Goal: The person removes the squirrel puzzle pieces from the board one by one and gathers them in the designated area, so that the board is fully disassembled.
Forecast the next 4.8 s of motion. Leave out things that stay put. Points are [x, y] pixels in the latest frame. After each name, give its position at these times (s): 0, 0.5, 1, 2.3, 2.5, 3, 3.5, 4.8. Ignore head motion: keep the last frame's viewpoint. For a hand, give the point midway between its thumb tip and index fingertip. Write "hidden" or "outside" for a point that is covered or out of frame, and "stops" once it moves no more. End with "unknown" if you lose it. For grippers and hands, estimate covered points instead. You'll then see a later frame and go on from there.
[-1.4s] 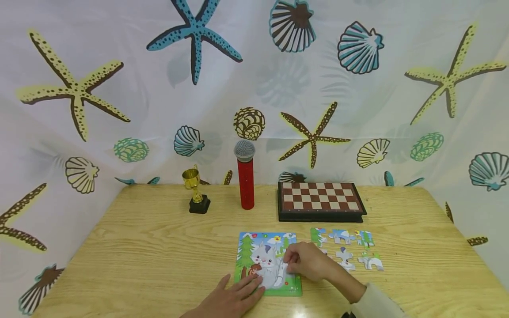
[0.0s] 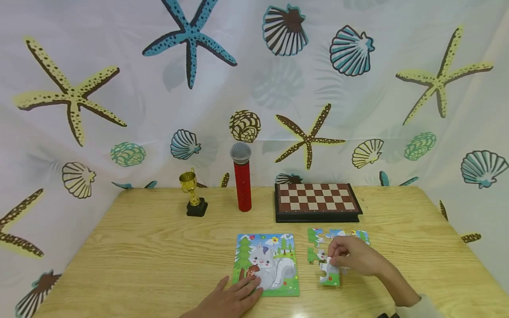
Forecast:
green corner puzzle piece with white squirrel tail: [330, 276] [363, 283] [377, 286] hidden hidden [378, 286] stops
puzzle piece with gray squirrel body: [267, 283] [267, 283] [267, 283] [267, 283] [267, 283] [267, 283] [266, 283] [306, 276]
right hand: [309, 249] [337, 255] [348, 259] [283, 247] [271, 250] [256, 257] [253, 261] [291, 254]

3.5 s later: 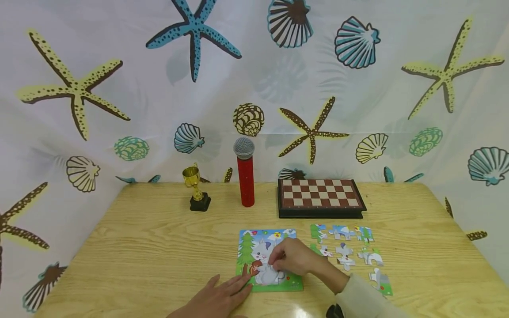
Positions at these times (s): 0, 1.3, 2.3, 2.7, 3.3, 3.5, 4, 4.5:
puzzle piece with gray squirrel body: [270, 276] [310, 269] [352, 278] stops
left hand: [239, 288] [242, 287] [243, 287] [243, 286] [243, 287] [243, 287] [240, 282] [235, 278]
right hand: [257, 255] [295, 248] [329, 257] [329, 255] [287, 242] [272, 241] [246, 245] [241, 252]

